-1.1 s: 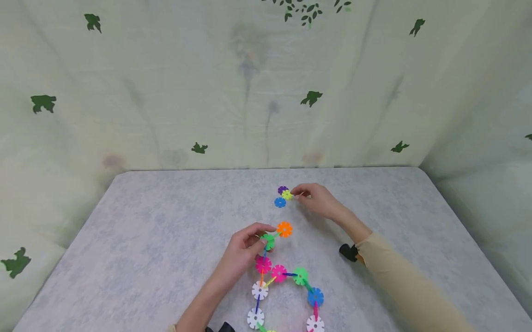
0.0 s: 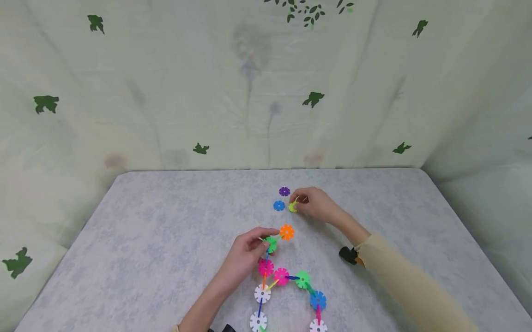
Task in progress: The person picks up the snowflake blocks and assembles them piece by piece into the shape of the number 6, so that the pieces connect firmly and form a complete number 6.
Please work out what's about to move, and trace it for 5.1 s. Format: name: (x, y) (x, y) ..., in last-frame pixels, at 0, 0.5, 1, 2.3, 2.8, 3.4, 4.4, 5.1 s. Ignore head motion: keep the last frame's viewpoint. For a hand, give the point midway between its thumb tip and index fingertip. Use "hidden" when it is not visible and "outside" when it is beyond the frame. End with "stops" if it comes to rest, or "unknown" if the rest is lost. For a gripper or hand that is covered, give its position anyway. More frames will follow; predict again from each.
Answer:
multicolored snowflake block assembly: (282, 277) (283, 276) (284, 277) (287, 273) (288, 272) (286, 270) (286, 267) (289, 266)
yellow snowflake block: (293, 207) (301, 224) (298, 225) (294, 226) (290, 225) (286, 226) stops
blue snowflake block: (278, 206) (278, 206) (278, 206) (278, 206) (278, 206) (278, 206) (296, 218) (295, 220)
left hand: (267, 237) (267, 237) (269, 238) (265, 232) stops
right hand: (285, 206) (293, 221) (291, 226) (289, 228) (285, 229) (274, 203) (289, 217) (288, 218)

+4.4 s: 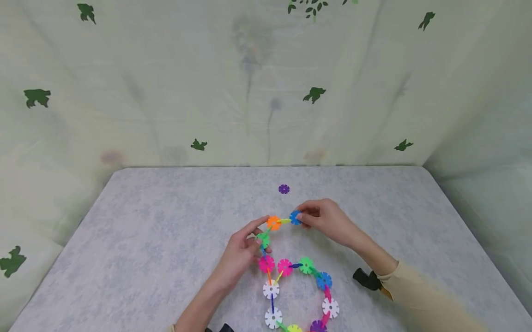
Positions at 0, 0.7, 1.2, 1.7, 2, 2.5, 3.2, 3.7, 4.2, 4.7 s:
purple snowflake block: (284, 189) (284, 189) (284, 189) (283, 189) (283, 194) (295, 206) (305, 219) stops
right hand: (288, 216) (288, 217) (287, 202) (279, 187) (277, 194) (288, 204) (300, 221) (298, 223) (296, 225) (297, 229)

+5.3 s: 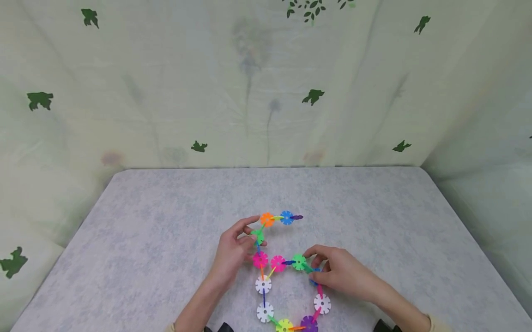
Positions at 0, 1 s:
multicolored snowflake block assembly: (278, 264) (273, 233)
yellow snowflake block: (277, 218) (276, 193)
blue snowflake block: (286, 218) (284, 194)
purple snowflake block: (297, 218) (295, 194)
left hand: (250, 227) (247, 204)
right hand: (298, 269) (292, 239)

